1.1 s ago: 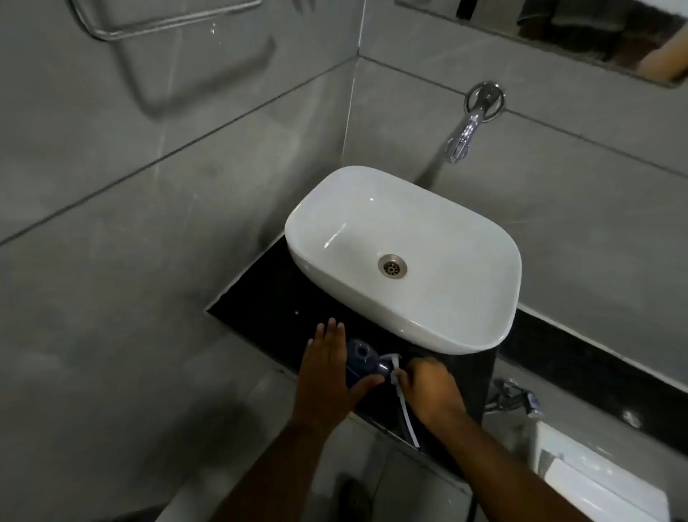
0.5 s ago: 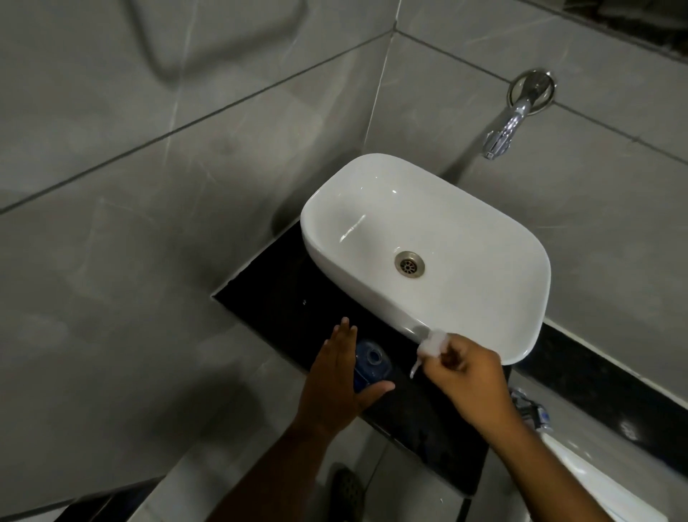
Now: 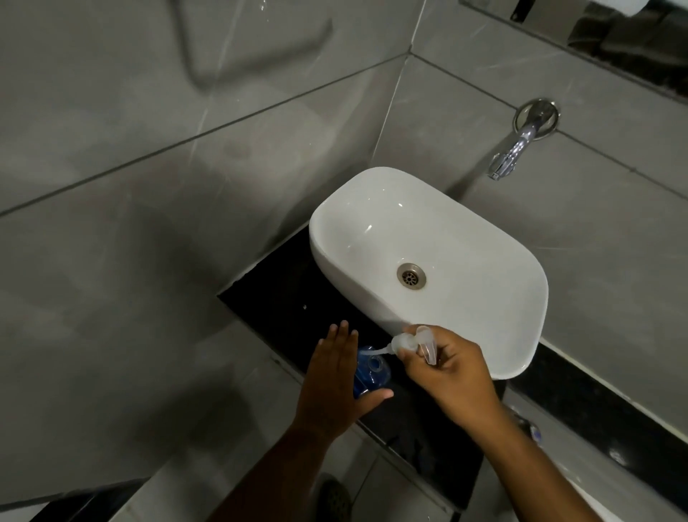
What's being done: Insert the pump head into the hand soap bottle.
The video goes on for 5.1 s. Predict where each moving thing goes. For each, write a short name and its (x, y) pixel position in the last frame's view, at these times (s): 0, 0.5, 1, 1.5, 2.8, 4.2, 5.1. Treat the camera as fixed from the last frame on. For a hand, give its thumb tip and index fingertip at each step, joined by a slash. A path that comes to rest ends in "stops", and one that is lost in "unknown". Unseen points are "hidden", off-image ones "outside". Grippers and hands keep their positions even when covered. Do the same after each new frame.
white pump head with tube: (412, 343) (411, 350) (380, 359) (379, 361) stops
left hand: (390, 392)/(353, 333) (389, 393)/(352, 334) (391, 391)/(353, 333) (387, 389)/(352, 337) (390, 393)/(354, 339) (391, 393)/(354, 339) (392, 387)/(367, 319)
right hand: (400, 348)/(405, 357) (402, 361)/(402, 367) (380, 367)/(365, 341) (363, 375)/(367, 336) (368, 377)/(366, 352) (369, 379)/(372, 358) (378, 369)/(377, 360)

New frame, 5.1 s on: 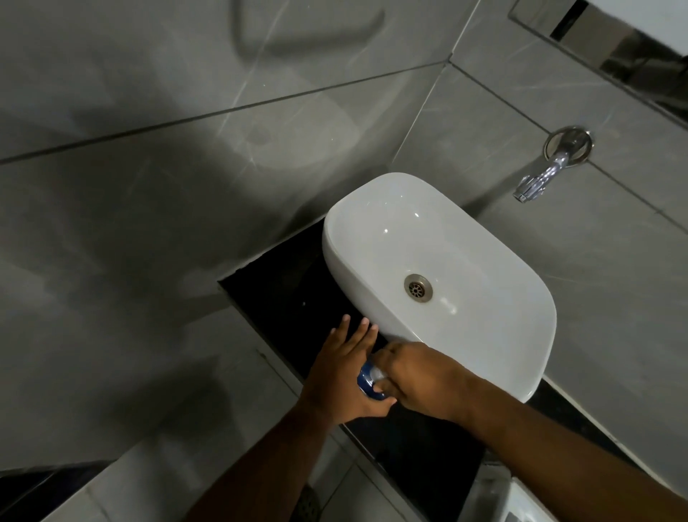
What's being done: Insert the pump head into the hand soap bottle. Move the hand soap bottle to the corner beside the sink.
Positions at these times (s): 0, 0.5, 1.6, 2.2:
white pump head with tube: (377, 372) (386, 373) (381, 369) (297, 267)
blue hand soap bottle: (371, 381) (376, 378) (365, 382) (291, 284)
left hand: (391, 401)/(372, 326) (394, 405)/(373, 323) (350, 407)/(362, 362) (272, 299)/(278, 274)
right hand: (380, 380)/(379, 371) (389, 405)/(367, 341) (376, 425)/(389, 367) (284, 303)/(305, 289)

